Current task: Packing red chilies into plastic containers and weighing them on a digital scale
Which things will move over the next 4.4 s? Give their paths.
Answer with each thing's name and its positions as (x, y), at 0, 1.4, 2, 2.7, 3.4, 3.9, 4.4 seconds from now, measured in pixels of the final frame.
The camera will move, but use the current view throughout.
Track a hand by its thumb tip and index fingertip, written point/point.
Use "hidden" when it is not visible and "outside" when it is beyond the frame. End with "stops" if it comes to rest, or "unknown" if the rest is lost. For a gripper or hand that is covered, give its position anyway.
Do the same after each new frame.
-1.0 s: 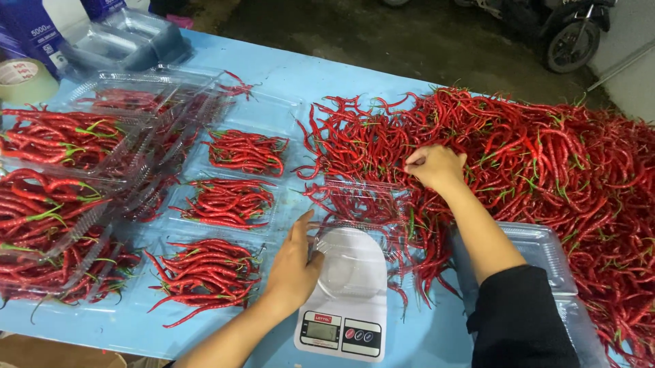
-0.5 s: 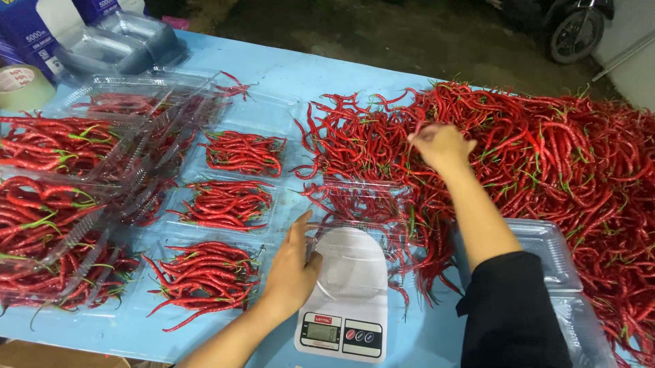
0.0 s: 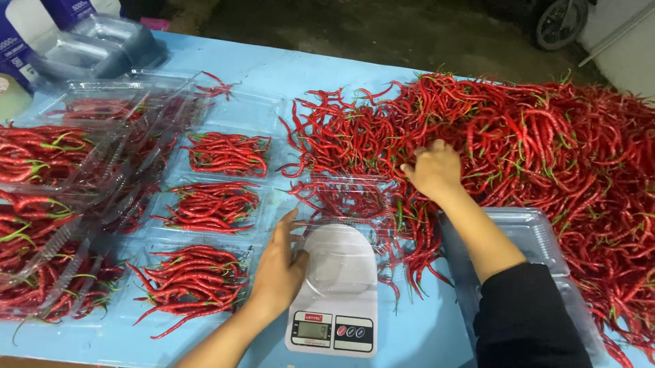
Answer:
long red chili: hidden (422, 194) (399, 195) (348, 263) (345, 284) (351, 285) (351, 285)
left hand: (300, 258)/(297, 212) (302, 247)/(295, 210) (295, 249)/(289, 209) stops
right hand: (400, 166)/(420, 154) (444, 185)/(434, 174) (405, 203)/(407, 195) (353, 263)/(348, 258) (360, 292)/(355, 285) (428, 183)/(461, 169) (427, 182)/(449, 157)

